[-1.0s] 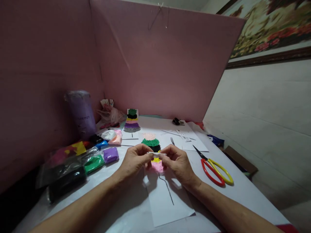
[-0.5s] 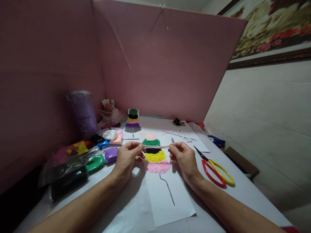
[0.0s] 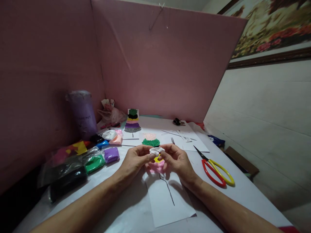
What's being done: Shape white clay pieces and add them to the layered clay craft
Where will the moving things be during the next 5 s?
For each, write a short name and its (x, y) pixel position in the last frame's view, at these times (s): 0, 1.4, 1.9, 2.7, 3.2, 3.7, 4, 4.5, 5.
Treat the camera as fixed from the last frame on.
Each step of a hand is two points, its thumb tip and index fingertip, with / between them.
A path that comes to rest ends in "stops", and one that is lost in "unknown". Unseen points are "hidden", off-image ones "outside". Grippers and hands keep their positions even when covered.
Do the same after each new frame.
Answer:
left hand: (158, 153)/(157, 151) (157, 151)/(155, 149) (159, 156)/(158, 152) (160, 156)/(158, 158) (154, 151)/(150, 155) (152, 146)/(150, 145) (159, 153)/(158, 150) (159, 157)/(155, 159) (148, 146)/(145, 150)
right hand: (160, 152)/(160, 149) (160, 151)/(157, 150) (157, 157)/(156, 154) (157, 156)/(158, 158) (162, 152)/(165, 155) (167, 145)/(168, 147) (159, 155)/(159, 150) (157, 156)/(159, 157) (168, 146)/(170, 147)

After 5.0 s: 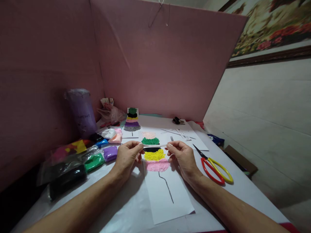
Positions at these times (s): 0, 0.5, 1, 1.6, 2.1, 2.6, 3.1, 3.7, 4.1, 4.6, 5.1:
white clay piece: (155, 146) (156, 148) (152, 153) (147, 143) (156, 153) (155, 149) (154, 153) (154, 153) (155, 148) (154, 153) (154, 154)
left hand: (146, 144)/(143, 148) (155, 149)/(155, 146) (156, 153)/(153, 156) (147, 143)/(145, 145) (156, 151)/(155, 154) (150, 148)/(147, 150) (158, 154)/(156, 154) (156, 155)/(151, 158) (151, 148)/(148, 151) (159, 155)/(154, 156) (158, 154)/(157, 156)
right hand: (167, 144)/(168, 145) (159, 147)/(157, 146) (155, 153)/(155, 156) (167, 142)/(169, 145) (153, 156)/(156, 154) (162, 148)/(166, 150) (153, 157)/(152, 153) (156, 154)/(157, 157) (163, 147)/(165, 148) (152, 156)/(154, 153) (155, 154)/(155, 155)

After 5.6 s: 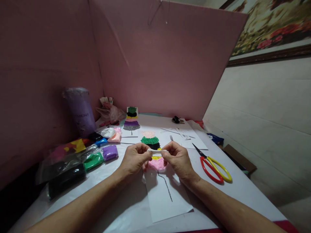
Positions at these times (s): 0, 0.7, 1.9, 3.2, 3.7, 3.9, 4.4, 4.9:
white clay piece: (156, 152) (156, 150) (156, 148) (156, 153) (147, 144) (155, 148) (156, 152) (154, 154)
left hand: (155, 152)/(151, 154) (157, 151)/(156, 149) (150, 146)/(144, 150) (159, 155)/(153, 156) (149, 143)/(144, 143) (156, 147)/(152, 149) (158, 153)/(158, 154) (159, 155)/(156, 156)
right hand: (161, 152)/(164, 153) (156, 154)/(157, 150) (167, 146)/(169, 148) (155, 153)/(158, 157) (166, 142)/(167, 145) (162, 145)/(158, 146) (154, 155)/(156, 152) (156, 152)/(157, 155)

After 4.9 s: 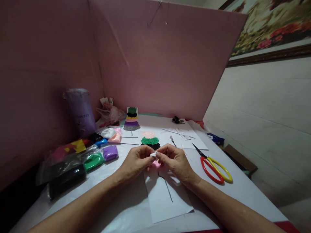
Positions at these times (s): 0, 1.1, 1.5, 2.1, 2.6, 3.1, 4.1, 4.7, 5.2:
left hand: (160, 156)/(156, 157) (158, 152)/(154, 158) (158, 154)/(155, 154) (161, 155)/(156, 155) (159, 154)/(157, 151) (152, 149)/(150, 151) (159, 155)/(156, 152) (158, 152)/(156, 152) (157, 155)/(151, 154)
right hand: (156, 153)/(157, 156) (156, 157)/(153, 157) (156, 156)/(156, 157) (156, 155)/(158, 152) (158, 152)/(158, 156) (163, 147)/(165, 150) (155, 157)/(157, 154) (157, 152)/(159, 153) (157, 154)/(161, 157)

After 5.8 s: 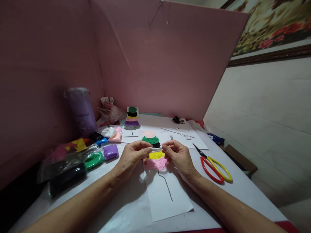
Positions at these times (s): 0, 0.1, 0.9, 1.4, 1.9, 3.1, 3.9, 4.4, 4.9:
white clay piece: (156, 150) (157, 150) (156, 151) (156, 147) (155, 151) (155, 143) (155, 146) (141, 129) (158, 134)
left hand: (154, 148)/(152, 148) (155, 149)/(152, 148) (158, 152)/(157, 154) (152, 146)/(148, 151) (159, 153)/(156, 149) (147, 141)/(144, 146) (158, 146)/(157, 148) (142, 126)/(140, 127) (162, 133)/(157, 135)
right hand: (162, 144)/(163, 147) (163, 144)/(161, 147) (155, 153)/(157, 151) (164, 144)/(166, 146) (158, 150)/(157, 152) (167, 143)/(169, 144) (156, 147)/(156, 148) (170, 127)/(169, 130) (163, 131)/(157, 133)

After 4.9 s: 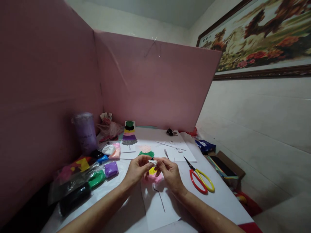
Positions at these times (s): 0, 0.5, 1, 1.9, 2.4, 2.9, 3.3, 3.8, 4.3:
left hand: (156, 162)/(152, 161) (155, 168)/(154, 168) (157, 166)/(154, 168) (146, 157)/(144, 159) (155, 166)/(154, 165) (154, 166)/(153, 168) (153, 164)/(149, 166) (143, 158)/(141, 158) (150, 162)/(148, 161)
right hand: (156, 161)/(152, 161) (152, 168)/(152, 167) (153, 166)/(156, 167) (160, 156)/(162, 159) (153, 169)/(155, 166) (154, 167)/(154, 164) (155, 166)/(156, 168) (158, 159)/(159, 160) (155, 164)/(155, 159)

